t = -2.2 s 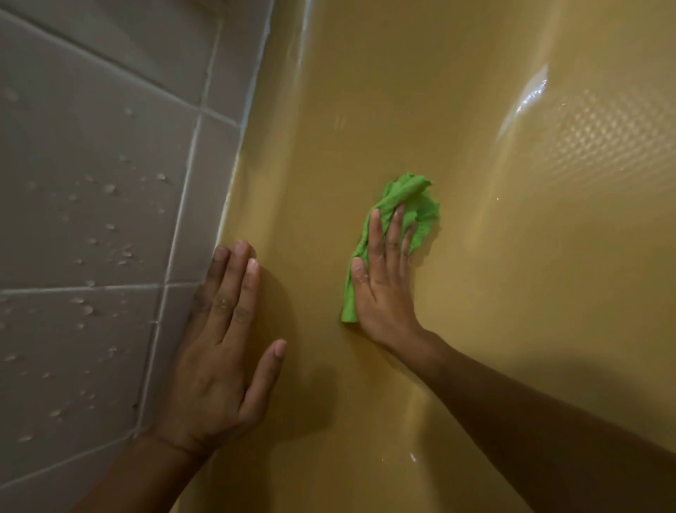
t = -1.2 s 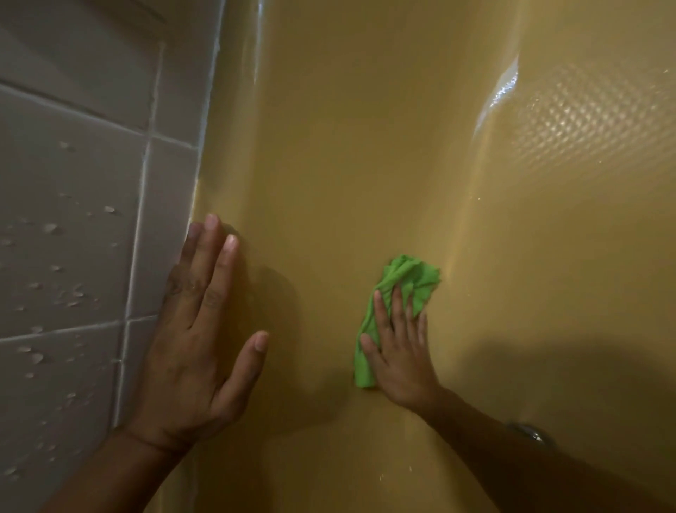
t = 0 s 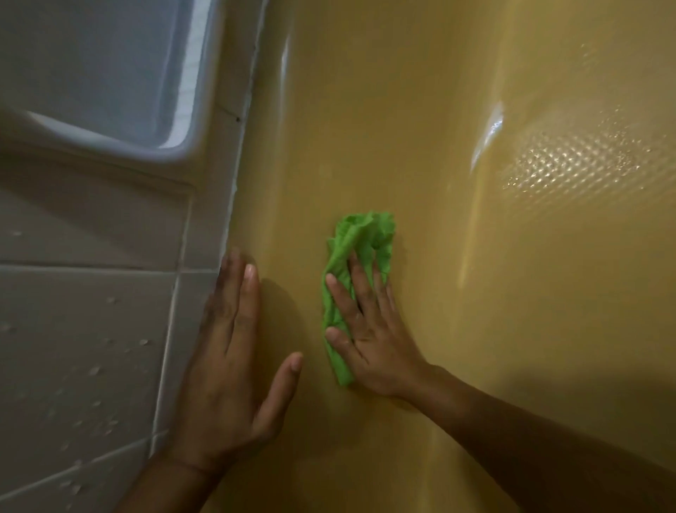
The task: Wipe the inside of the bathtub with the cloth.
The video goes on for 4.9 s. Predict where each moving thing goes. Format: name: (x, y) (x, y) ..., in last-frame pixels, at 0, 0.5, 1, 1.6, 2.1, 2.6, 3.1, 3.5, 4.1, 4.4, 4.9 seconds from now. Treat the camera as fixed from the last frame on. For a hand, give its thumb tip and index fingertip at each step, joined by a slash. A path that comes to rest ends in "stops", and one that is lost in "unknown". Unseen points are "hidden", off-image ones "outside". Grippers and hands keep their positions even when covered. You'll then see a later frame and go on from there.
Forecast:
green cleaning cloth: (357, 286) (441, 227) (379, 141) (412, 241) (412, 117) (373, 100) (436, 152) (430, 39) (404, 85) (457, 82) outside
left hand: (297, 342)/(249, 267) (312, 246)/(269, 166) (307, 221)/(279, 144) (305, 189)/(279, 112) (304, 163)/(282, 82) (302, 133)/(290, 58) (309, 102)/(300, 20) (313, 82)/(301, 1) (309, 48)/outside (312, 26)/outside outside
right hand: (330, 325)/(332, 271) (410, 239)/(426, 202) (346, 167)/(359, 117) (384, 261)/(398, 218) (383, 124)/(397, 89) (338, 133)/(345, 76) (406, 170)/(419, 131) (393, 43)/(411, 7) (376, 117)/(378, 73) (424, 99)/(438, 66) outside

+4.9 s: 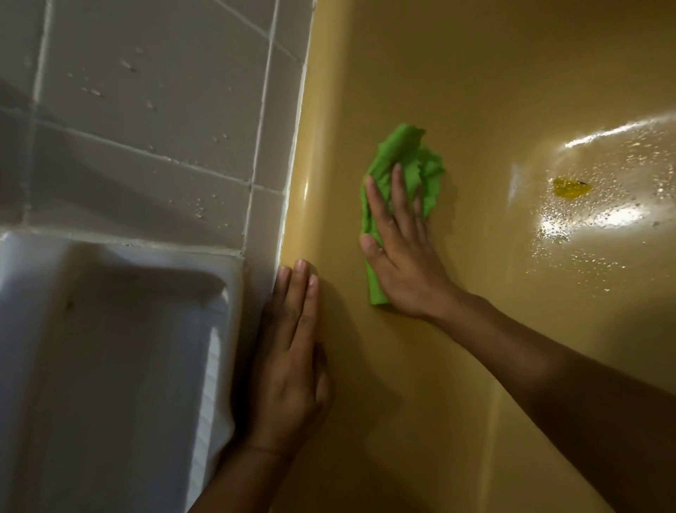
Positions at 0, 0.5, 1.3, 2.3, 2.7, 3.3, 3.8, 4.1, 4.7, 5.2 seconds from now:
green cleaning cloth: (398, 203) (392, 256) (450, 147) (413, 203) (445, 205) (513, 129) outside (412, 62) outside outside
left hand: (311, 341)/(312, 275) (317, 313)/(312, 251) (330, 270)/(316, 212) (334, 237)/(321, 164) (340, 214)/(325, 137) (355, 114)/(342, 34) (359, 77)/(336, 14) (361, 57)/outside (363, 32)/outside (372, 5)/outside
right hand: (361, 234)/(369, 179) (381, 299)/(363, 254) (419, 167)/(425, 122) (389, 237)/(387, 185) (421, 233)/(423, 184) (477, 149)/(490, 114) (391, 45)/outside (407, 116)/(395, 62) (468, 53)/(450, 1) (482, 5)/outside

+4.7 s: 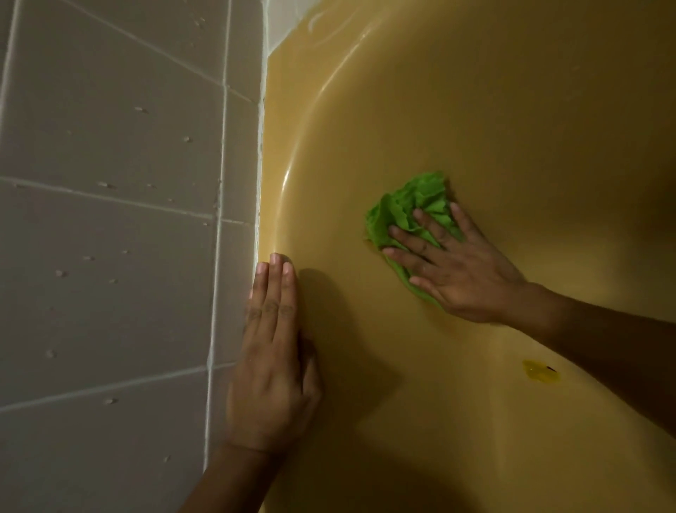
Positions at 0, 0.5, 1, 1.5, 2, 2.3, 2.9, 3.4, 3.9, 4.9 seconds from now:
green cleaning cloth: (414, 227) (370, 216) (415, 208) (464, 194) (462, 227) (493, 183) (675, 175) outside outside (506, 269)
left hand: (305, 331)/(285, 265) (310, 315)/(289, 240) (318, 304)/(295, 238) (323, 309)/(305, 249) (570, 393)/(486, 372) outside/(545, 420) outside/(589, 435) outside outside outside/(639, 475)
right hand: (415, 275)/(389, 239) (421, 245)/(367, 241) (474, 223)/(420, 222) (533, 209)/(476, 217) (533, 229)/(477, 245) (593, 168)/(528, 177) outside outside/(650, 96) outside (585, 270)/(530, 265)

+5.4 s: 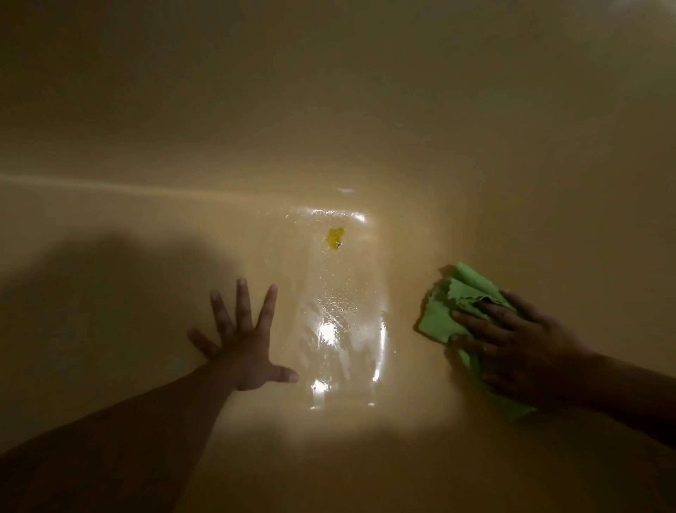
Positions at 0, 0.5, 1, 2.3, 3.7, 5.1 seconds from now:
green cleaning cloth: (472, 328) (385, 231) (366, 378) (353, 305) (258, 245) (118, 219)
left hand: (303, 385)/(274, 289) (244, 406)/(230, 295) (233, 385)/(214, 297) (154, 387)/(130, 297) (28, 402)/outside outside
right hand: (491, 373)/(476, 341) (356, 252)/(365, 219) (377, 406)/(355, 382) (338, 328)/(354, 291) (224, 260)/(257, 226) (80, 246)/(108, 202)

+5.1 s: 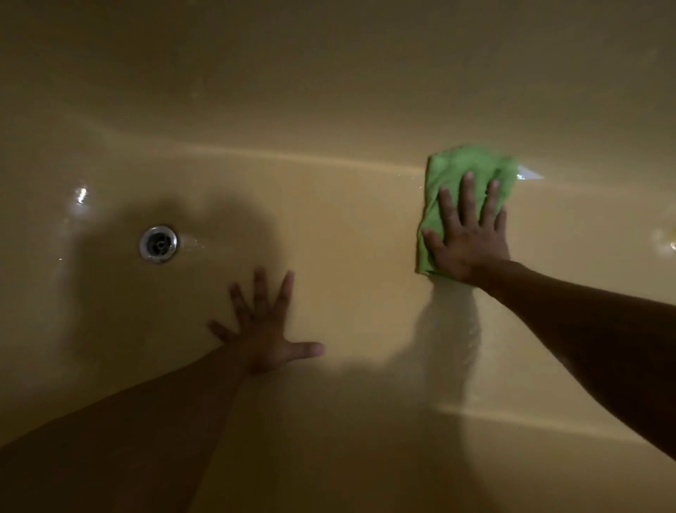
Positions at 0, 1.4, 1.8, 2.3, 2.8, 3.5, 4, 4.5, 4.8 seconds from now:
green cleaning cloth: (463, 206) (290, 281) (404, 310) (323, 180) (247, 304) (266, 164) (184, 243) (262, 238) (198, 169)
left hand: (328, 355)/(291, 275) (223, 365)/(189, 290) (218, 357)/(172, 280) (218, 344)/(174, 271) (182, 350)/(150, 275) (164, 340)/(125, 266) (164, 335)/(128, 261) (81, 340)/(77, 268) (68, 335)/(67, 263)
right hand: (426, 230)/(446, 189) (283, 319)/(274, 277) (392, 344)/(392, 298) (287, 212)/(309, 172) (244, 345)/(234, 302) (234, 197)/(255, 157) (179, 281)/(174, 242) (240, 269)/(255, 230) (162, 195)/(185, 160)

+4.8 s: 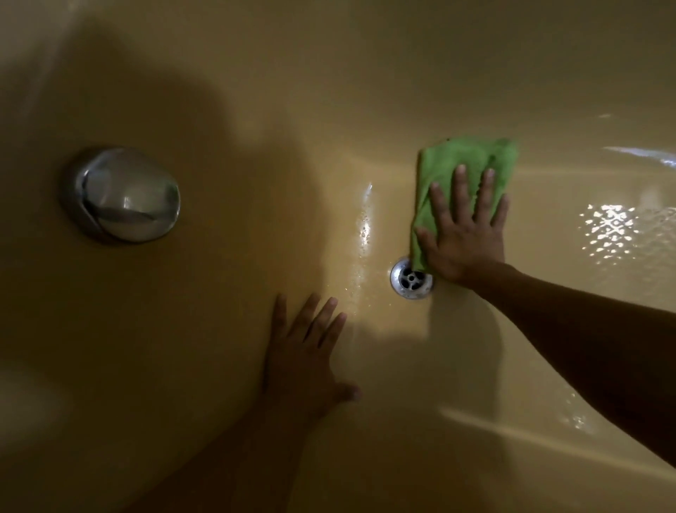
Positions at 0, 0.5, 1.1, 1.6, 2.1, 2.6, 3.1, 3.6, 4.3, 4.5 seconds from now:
green cleaning cloth: (463, 196) (354, 335) (541, 312) (441, 305) (443, 425) hidden hidden hidden hidden hidden
left hand: (365, 381)/(344, 303) (335, 361)/(308, 280) (333, 413)/(328, 347) (342, 454)/(343, 404) (356, 437)/(352, 390) outside/(581, 406) unknown
right hand: (422, 227)/(440, 186) (352, 375)/(336, 332) (552, 350)/(524, 313) (448, 347)/(426, 317) (442, 429)/(425, 398) unknown

